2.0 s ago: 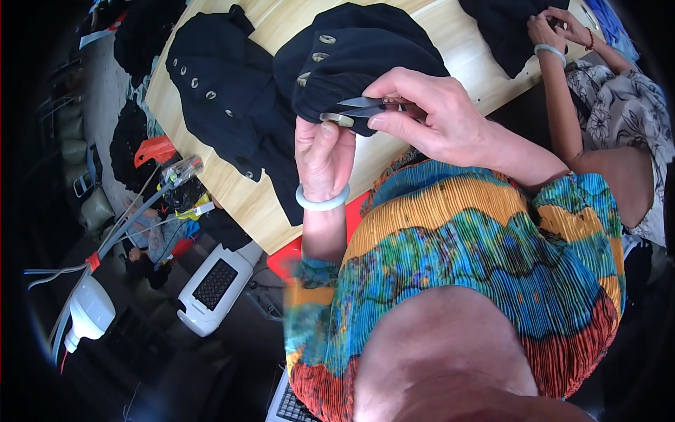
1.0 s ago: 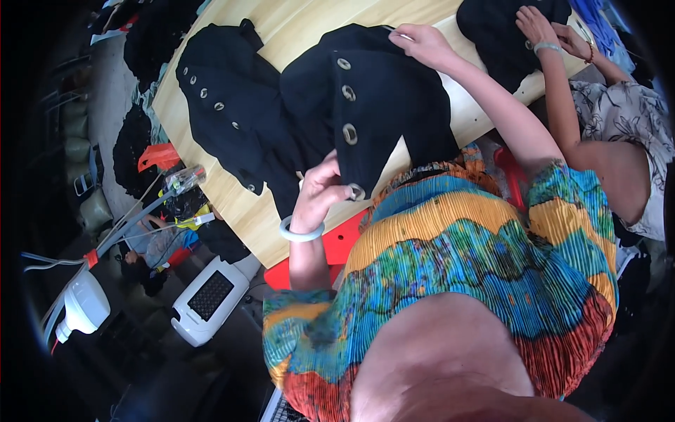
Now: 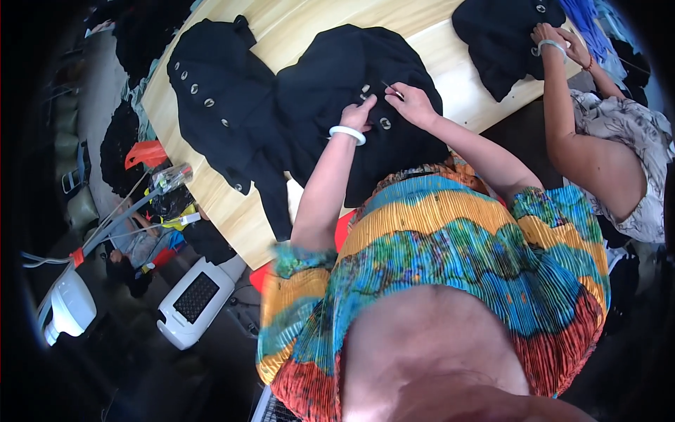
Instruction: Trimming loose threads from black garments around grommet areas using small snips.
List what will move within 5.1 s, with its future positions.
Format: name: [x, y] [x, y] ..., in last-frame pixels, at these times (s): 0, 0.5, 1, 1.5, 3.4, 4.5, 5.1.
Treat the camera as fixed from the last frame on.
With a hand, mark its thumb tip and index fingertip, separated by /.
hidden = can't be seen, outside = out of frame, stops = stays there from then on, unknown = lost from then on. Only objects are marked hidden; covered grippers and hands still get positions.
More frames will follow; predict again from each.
small thread snips: [393, 91] [410, 107] [397, 122] [360, 165] [520, 174] [464, 333] [489, 359]
black buttoned garment: [359, 100] [363, 96] [366, 95] [360, 124] [225, 107] stops
black buttoned garment: hidden hidden hidden hidden [509, 328] [509, 328] [497, 336]
left hand: [374, 96]/[370, 106] [406, 153]/[417, 139] [419, 167]/[432, 155] [367, 163]/[319, 133] [403, 128]/[400, 107] [494, 204]/[501, 196] [513, 316]/[516, 315]
right hand: [388, 99]/[392, 92] [398, 123]/[402, 101] [402, 104]/[396, 92] [359, 209]/[340, 197] [518, 179]/[500, 174] [467, 326]/[462, 337] [492, 356]/[491, 355]

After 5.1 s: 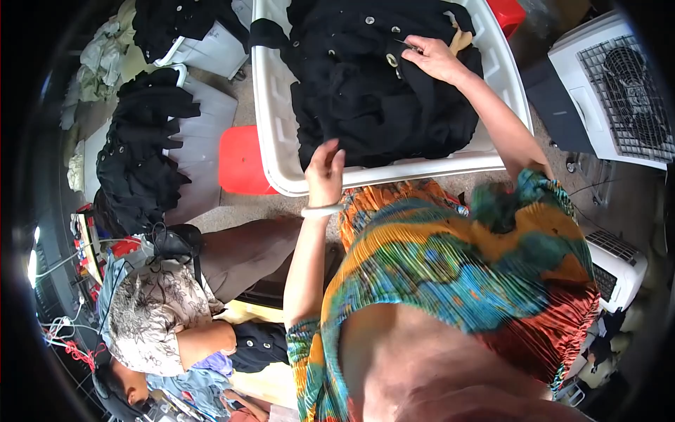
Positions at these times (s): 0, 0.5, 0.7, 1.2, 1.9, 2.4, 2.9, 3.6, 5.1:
small thread snips: [409, 45] [350, 81] [388, 32] [371, 114] [336, 105] [369, 74] hidden hidden [351, 419]
black buttoned garment: [380, 100] [387, 120] [370, 116] [335, 123] [289, 142] [306, 126] [267, 111] [220, 366] [358, 379]
left hand: [341, 152]/[336, 142] [357, 110]/[341, 92] [328, 167]/[323, 150] [275, 240]/[259, 221] [187, 286]/[170, 253] [200, 238]/[198, 215] [234, 228]/[235, 220] [291, 341]/[247, 368] [380, 408]/[376, 406]
right hand: [404, 53]/[403, 46] [340, 100]/[335, 95] [377, 46]/[375, 49] [366, 122]/[360, 111] [330, 119]/[329, 97] [362, 81]/[358, 69] outside outside [359, 415]/[363, 415]

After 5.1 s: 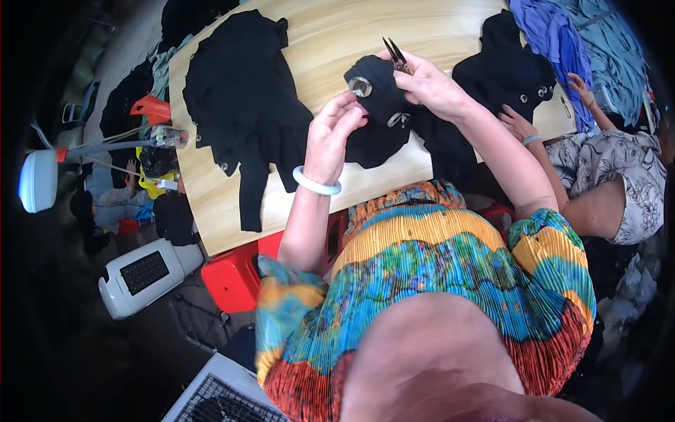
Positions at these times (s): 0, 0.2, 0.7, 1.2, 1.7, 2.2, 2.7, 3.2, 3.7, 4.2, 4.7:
small thread snips: [398, 58] [401, 59] [382, 74] [388, 72] [406, 75] [417, 82] [410, 97] [394, 108] [394, 106] [405, 94] [394, 115]
black buttoned garment: [392, 116] [383, 111] [375, 114] [391, 108] [397, 116] [404, 103] [415, 92] [416, 92] [417, 89] [411, 92] [412, 91]
left hand: [355, 110]/[355, 94] [358, 112]/[346, 87] [323, 107]/[322, 88] [340, 103]/[348, 91] [348, 105]/[356, 93] [349, 100]/[354, 79] [346, 94]/[352, 74] [348, 91]/[353, 75] [348, 101]/[358, 81] [341, 99]/[360, 80] [339, 96]/[357, 78]
right hand: [389, 77]/[372, 66] [381, 70]/[361, 61] [365, 94]/[352, 79] [367, 87]/[352, 73] [387, 79]/[386, 73] [414, 91]/[416, 70] [407, 109]/[412, 93] [395, 118]/[400, 106] [394, 115]/[398, 102] [404, 103]/[408, 87] [398, 126]/[401, 113]

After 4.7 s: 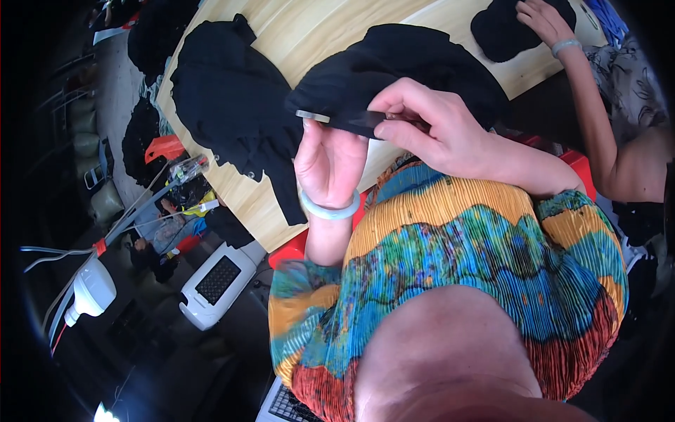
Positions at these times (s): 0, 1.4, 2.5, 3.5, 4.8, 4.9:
small thread snips: [374, 119] [371, 70] [372, 60] [369, 109] [378, 72] [391, 44]
black buttoned garment: [390, 72] [386, 85] [360, 93] [393, 79] [387, 99] [380, 88]
left hand: [300, 121]/[313, 86] [307, 90]/[321, 68] [325, 131]/[313, 94] [315, 96]/[339, 69] [338, 104]/[348, 83] [328, 112]/[340, 80]
right hand: [383, 133]/[382, 112] [362, 90]/[349, 58] [375, 74]/[369, 61] [375, 95]/[359, 86] [384, 65]/[377, 54] [387, 49]/[379, 31]

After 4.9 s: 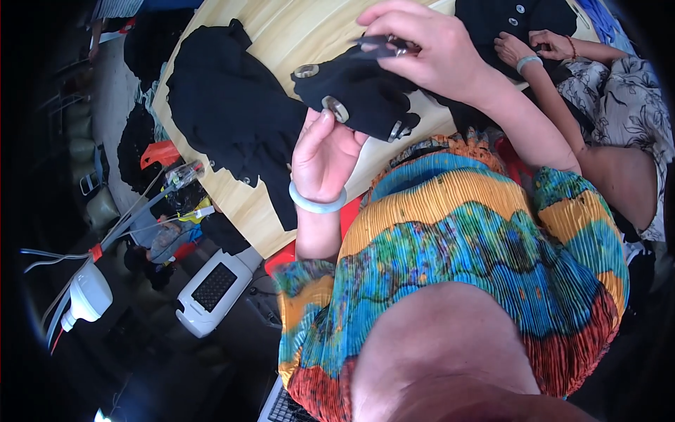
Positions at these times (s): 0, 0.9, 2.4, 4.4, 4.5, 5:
small thread snips: [385, 46] [370, 105] [355, 44] [384, 106] [383, 93] [363, 67]
black buttoned garment: [374, 90] [384, 66] [384, 90] [376, 78] [379, 78] [390, 96]
left hand: [323, 113]/[335, 82] [325, 122]/[324, 92] [299, 99]/[322, 81] [284, 100]/[295, 78] [291, 90]/[311, 73] [316, 114]/[333, 104]
right hand: [381, 51]/[373, 34] [372, 122]/[375, 102] [337, 72]/[332, 52] [366, 125]/[360, 110] [365, 110]/[361, 102] [342, 86]/[342, 80]

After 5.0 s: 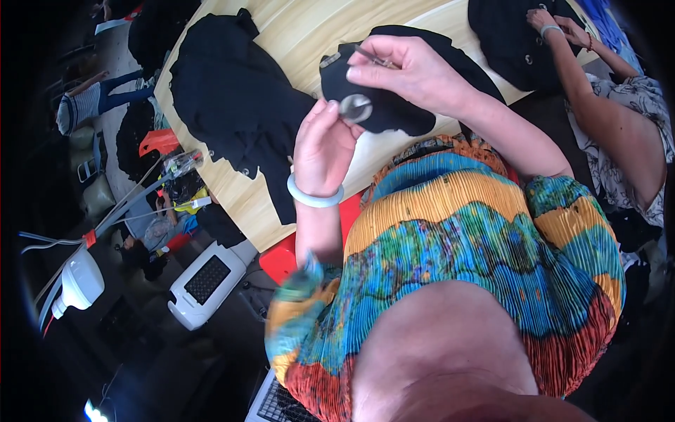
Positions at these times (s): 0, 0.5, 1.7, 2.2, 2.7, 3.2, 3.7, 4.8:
small thread snips: [376, 59] [386, 80] [384, 117] [394, 94] [383, 113] [387, 84] [377, 88] [384, 75]
black buttoned garment: [401, 90] [399, 77] [404, 62] [401, 63] [403, 65] [404, 64] [403, 58] [390, 75]
left hand: [324, 104]/[342, 95] [306, 104]/[322, 72] [334, 124]/[345, 83] [320, 120]/[327, 77] [325, 132]/[326, 84] [323, 126]/[329, 78] [327, 116]/[343, 74] [316, 127]/[325, 78]
right hand: [353, 77]/[353, 71] [368, 105]/[350, 77] [394, 99]/[370, 89] [398, 120]/[394, 87] [383, 131]/[383, 111] [383, 94]/[386, 83] [373, 114]/[359, 76] [375, 91]/[378, 75]

